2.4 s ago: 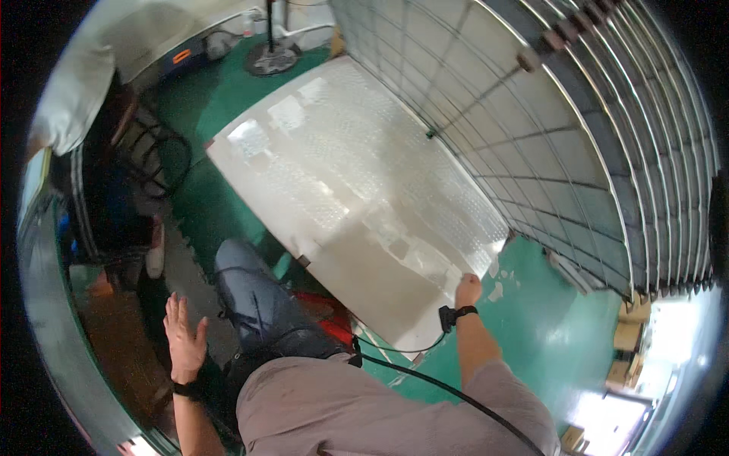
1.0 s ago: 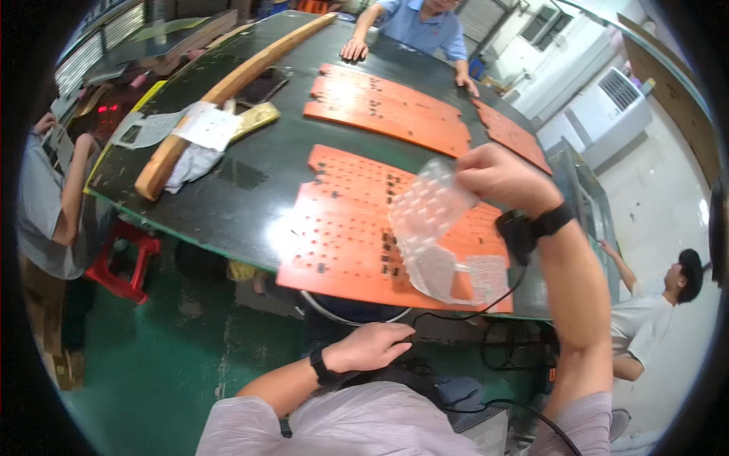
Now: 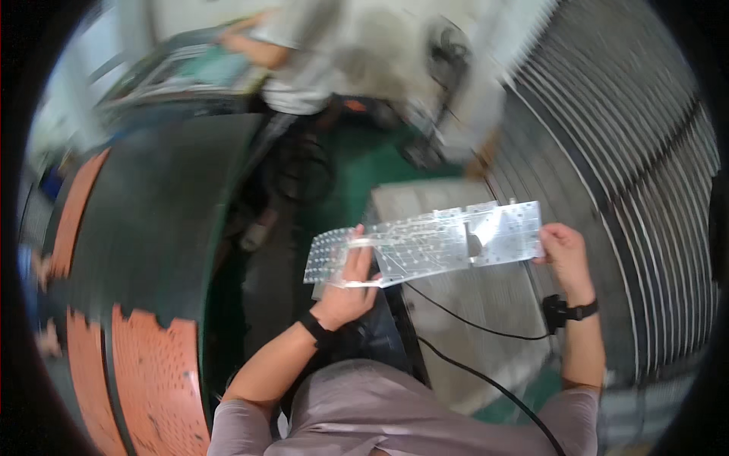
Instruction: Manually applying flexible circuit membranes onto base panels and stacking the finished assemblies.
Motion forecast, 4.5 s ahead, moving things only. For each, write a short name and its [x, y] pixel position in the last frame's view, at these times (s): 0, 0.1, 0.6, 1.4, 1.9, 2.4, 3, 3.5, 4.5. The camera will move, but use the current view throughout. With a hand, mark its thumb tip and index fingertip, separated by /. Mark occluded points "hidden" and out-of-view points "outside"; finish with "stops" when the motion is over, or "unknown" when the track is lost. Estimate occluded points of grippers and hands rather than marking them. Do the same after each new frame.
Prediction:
translucent dimpled circuit membrane: [424, 244] [450, 274] [402, 341] [423, 332] [423, 332] hidden hidden hidden hidden
hinged wire rack shelf with white liner: [552, 192] [552, 192] [552, 192] [552, 192] [518, 209] [441, 239] stops
orange notched base panel: [157, 382] [157, 382] [157, 382] [157, 382] [157, 382] [157, 382] [157, 382] [161, 372] [179, 190]
orange notched base panel: [91, 382] [91, 382] [91, 382] [91, 382] [91, 382] [91, 382] [91, 382] [91, 382] [107, 388]
left hand: [376, 276]/[369, 237] [399, 290]/[403, 254] [348, 316]/[354, 300] [336, 291]/[341, 274] [321, 287]/[324, 269] [307, 288]/[308, 267] [230, 391]/[203, 375] outside outside
right hand: [542, 232]/[536, 236] [536, 295]/[531, 295] [434, 397]/[431, 396] [523, 332]/[521, 330] [540, 275]/[547, 268] [379, 329]/[399, 311] [259, 234]/[260, 207] [228, 439]/[182, 417] [124, 357]/[92, 324]

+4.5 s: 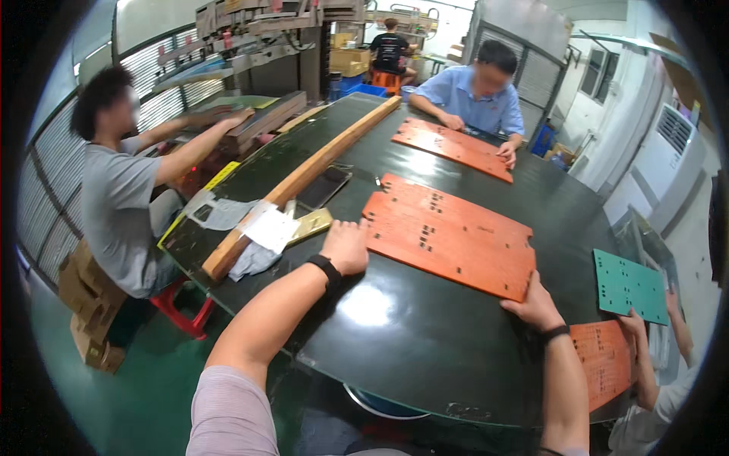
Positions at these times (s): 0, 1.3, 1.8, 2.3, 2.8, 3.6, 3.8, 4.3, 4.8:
orange notched base panel: [450, 236] [446, 325] [455, 321] stops
silver printed circuit membrane: [245, 219] [245, 219] [247, 217] [266, 173] [530, 414] [484, 415] [483, 414] [480, 414] [496, 416]
left hand: [357, 245]/[358, 228] [276, 253]/[259, 221] [283, 253]/[275, 244] [259, 135]/[261, 139] unknown
right hand: [506, 305]/[531, 268] [533, 395]/[559, 370] [536, 397]/[558, 375] [518, 387]/[539, 365] [590, 345]/[575, 319] [583, 414]/[559, 377] [582, 414]/[557, 377] [584, 411]/[557, 379] [591, 416]/[581, 392]

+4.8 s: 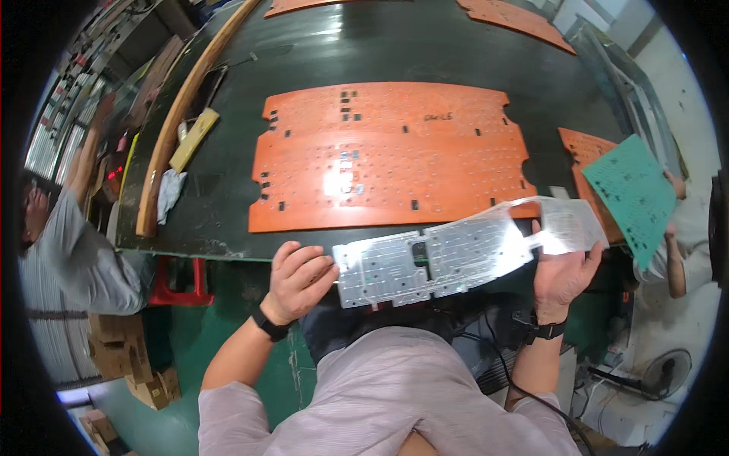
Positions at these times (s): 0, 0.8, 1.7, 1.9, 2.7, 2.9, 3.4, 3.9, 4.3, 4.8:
silver printed circuit membrane: [467, 253] [483, 246] [473, 263] [417, 200] [383, 177] [386, 177] [394, 177] [392, 178] [392, 178] [392, 212]
left hand: [327, 274]/[336, 268] [301, 267]/[309, 263] [310, 265]/[312, 260] [260, 223]/[266, 224] [262, 194]/[258, 193] [262, 194]/[258, 194] [301, 203]/[278, 176] unknown
right hand: [602, 241]/[579, 208] [567, 227]/[565, 215] [593, 221]/[593, 213] [577, 187]/[571, 181] [534, 169]/[528, 168] [534, 170]/[527, 169] [529, 172]/[524, 167] [520, 178]/[524, 174] [481, 209]/[496, 170] [445, 228]/[463, 187]

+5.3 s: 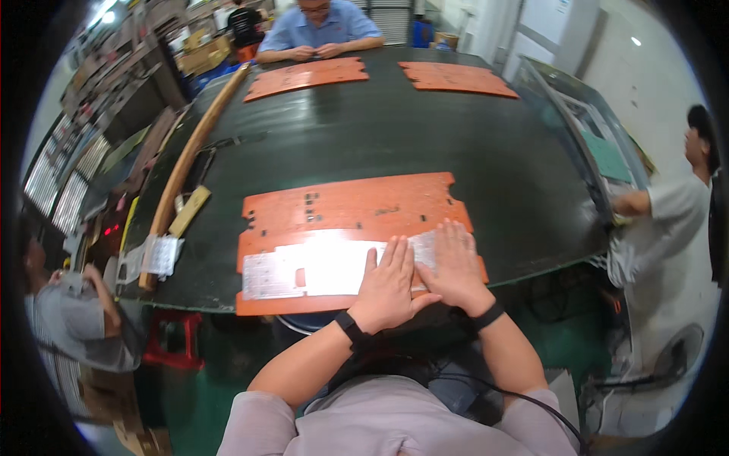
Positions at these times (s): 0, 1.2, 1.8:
silver printed circuit membrane: [153, 258] [152, 260] [294, 92]
left hand: [428, 300]/[399, 247] [162, 257]/[160, 248] [150, 9]/outside
right hand: [418, 265]/[444, 225] [457, 253]/[475, 220] [366, 254]/[351, 256]

